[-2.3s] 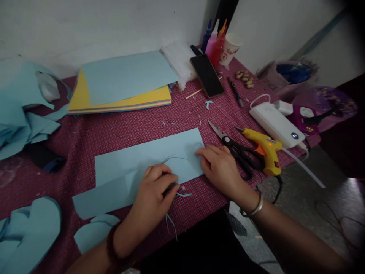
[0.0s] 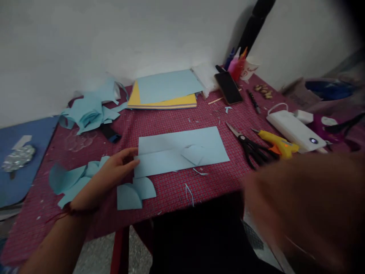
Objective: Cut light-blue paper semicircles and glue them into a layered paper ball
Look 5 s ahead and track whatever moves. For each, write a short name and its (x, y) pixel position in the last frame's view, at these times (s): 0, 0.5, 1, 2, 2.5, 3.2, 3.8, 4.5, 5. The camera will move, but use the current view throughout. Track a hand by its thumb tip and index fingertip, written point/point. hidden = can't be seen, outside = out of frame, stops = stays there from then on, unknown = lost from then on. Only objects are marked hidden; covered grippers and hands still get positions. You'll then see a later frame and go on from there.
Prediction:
long folded light-blue paper sheet: (180, 151) (177, 151) (179, 150) (182, 150) (178, 152) (176, 153) (179, 150) (174, 150) (171, 149)
small light-blue quarter-circle paper piece: (193, 155) (191, 153) (185, 153) (193, 151) (193, 151) (193, 151) (193, 151) (193, 151) (196, 148)
left hand: (140, 160)/(141, 152) (141, 162)/(139, 165) (142, 156)/(139, 161) (137, 157)/(138, 153) (140, 155)/(134, 156) (142, 155)/(133, 157) (184, 196)/(190, 169) (166, 175)/(169, 163) (195, 154)/(192, 150)

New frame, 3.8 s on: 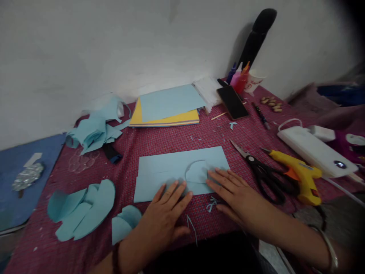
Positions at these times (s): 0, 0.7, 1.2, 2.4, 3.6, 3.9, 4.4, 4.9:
long folded light-blue paper sheet: (181, 172) (176, 172) (173, 171) (179, 168) (184, 170) stops
small light-blue quarter-circle paper piece: (197, 172) (197, 172) (200, 170) (213, 173) (221, 173) (222, 173) (221, 172) (220, 169)
left hand: (187, 227)/(193, 195) (167, 203)/(170, 187) (199, 177)/(195, 171) (209, 172)/(214, 170) (211, 173)/(218, 169) (210, 172)/(218, 170) (209, 171)/(217, 170) (207, 170)/(217, 158)
right hand: (220, 200)/(204, 183) (238, 205)/(223, 190) (225, 179)/(216, 162) (229, 163)/(224, 166) (229, 164)/(230, 169) (228, 164)/(229, 169) (227, 164)/(233, 170) (231, 162)/(228, 167)

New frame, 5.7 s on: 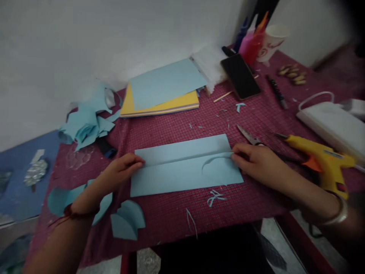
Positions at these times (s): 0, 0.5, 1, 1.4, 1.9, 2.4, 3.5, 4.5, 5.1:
long folded light-blue paper sheet: (185, 164) (179, 165) (178, 164) (177, 165) (177, 166) (176, 170) (176, 180) (178, 177) (178, 177)
small light-blue quarter-circle paper piece: (217, 167) (219, 167) (219, 168) (216, 169) (214, 166) (206, 165) (209, 164) (213, 163) (189, 140)
left hand: (142, 165)/(143, 166) (139, 170)/(139, 173) (139, 168)/(139, 173) (140, 175)/(146, 159) (151, 183)/(178, 193) (174, 209)/(179, 188) (205, 230)/(192, 187) (206, 192)/(206, 174) (196, 156)/(197, 161)
right hand: (232, 157)/(236, 163) (231, 158)/(235, 162) (231, 158)/(232, 162) (232, 157)/(229, 155) (225, 157)/(221, 156) (221, 178)/(213, 172) (215, 209)/(202, 183) (248, 201)/(240, 180) (284, 199)/(268, 175)

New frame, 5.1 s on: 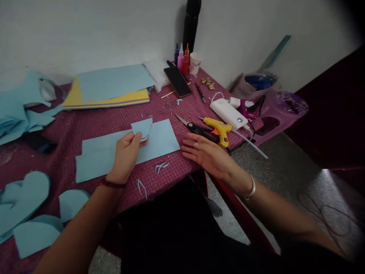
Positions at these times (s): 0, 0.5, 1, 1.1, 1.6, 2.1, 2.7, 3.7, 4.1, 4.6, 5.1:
long folded light-blue paper sheet: (125, 148) (124, 149) (133, 132) (138, 128) (111, 126) (68, 123) (119, 157) (102, 161) (104, 159) (107, 158) (102, 154)
small light-blue quarter-circle paper piece: (143, 129) (142, 131) (89, 126) (73, 153) stops
left hand: (143, 134)/(147, 140) (140, 133)/(137, 135) (96, 124)/(84, 112) (130, 151)/(123, 129) unknown
right hand: (193, 146)/(188, 137) (169, 147)/(167, 141) (173, 128)/(166, 127) (176, 124)/(169, 124) (147, 174)/(137, 160) (166, 153)/(155, 139) (169, 141)/(167, 127) (147, 168)/(136, 153) (161, 163)/(146, 156) (163, 163)/(149, 160) (162, 162)/(152, 164)

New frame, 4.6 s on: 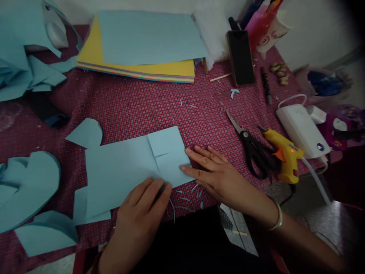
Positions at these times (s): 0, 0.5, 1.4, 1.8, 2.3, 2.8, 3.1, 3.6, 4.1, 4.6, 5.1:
small light-blue quarter-circle paper piece: (87, 134) (87, 134) (87, 134) (87, 134) (87, 134) (79, 118) (131, 143) (195, 174) (207, 203) (178, 172) (177, 168)
left hand: (158, 198)/(170, 187) (164, 194)/(173, 191) (173, 202)/(176, 190) (195, 214)/(182, 181) (163, 208)/(168, 189) (63, 130)/(73, 131) (110, 154)/(114, 159) (161, 191)/(177, 177) (184, 221)/(190, 231) (168, 174)/(171, 171) (171, 179)/(176, 169)
right hand: (198, 176)/(182, 168) (199, 177)/(186, 177) (201, 186)/(185, 176) (187, 164)/(176, 145) (194, 186)/(175, 176) (195, 188)/(176, 181) (192, 185)/(179, 171) (213, 192)/(209, 183) (216, 209)/(214, 196) (185, 160)/(175, 159) (181, 157)/(172, 156)

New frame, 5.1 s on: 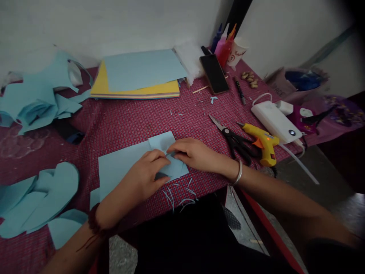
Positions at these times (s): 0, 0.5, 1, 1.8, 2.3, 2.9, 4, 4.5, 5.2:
left hand: (168, 175)/(171, 166) (172, 176)/(175, 177) (165, 177)/(170, 180) (168, 186)/(173, 182) (167, 188)/(172, 184) (168, 188)/(172, 183) (164, 185)/(170, 181) stops
right hand: (174, 155)/(167, 155) (180, 148)/(172, 144) (193, 168)/(184, 165) (194, 170)/(183, 169) (195, 170)/(183, 167) (195, 173)/(184, 170) (194, 171)/(183, 169) (194, 172)/(183, 170) (197, 175)/(184, 172)

